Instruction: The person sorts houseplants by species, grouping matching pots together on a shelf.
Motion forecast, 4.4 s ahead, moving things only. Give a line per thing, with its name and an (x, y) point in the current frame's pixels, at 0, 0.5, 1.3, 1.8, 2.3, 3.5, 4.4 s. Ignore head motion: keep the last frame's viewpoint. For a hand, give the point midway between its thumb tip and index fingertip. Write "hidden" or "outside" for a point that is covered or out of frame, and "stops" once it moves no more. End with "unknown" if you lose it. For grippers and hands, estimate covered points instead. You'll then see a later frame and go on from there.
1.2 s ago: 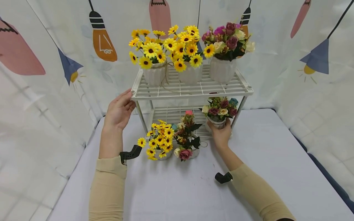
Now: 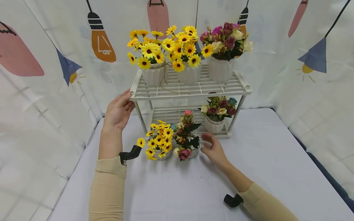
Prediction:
white pot of pink roses with dark leaves: (186, 139) (186, 139) (186, 141) (187, 142) (190, 140) (189, 117) (189, 117)
right hand: (197, 142) (188, 144) (186, 147) (184, 148) (188, 146) (183, 119) (188, 126)

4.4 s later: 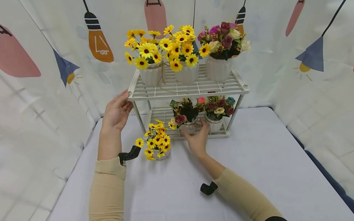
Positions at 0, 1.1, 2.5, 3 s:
small white pot of yellow sunflowers: (158, 141) (158, 141) (162, 137) (164, 128)
right hand: (186, 125) (157, 146) (158, 142) (157, 132)

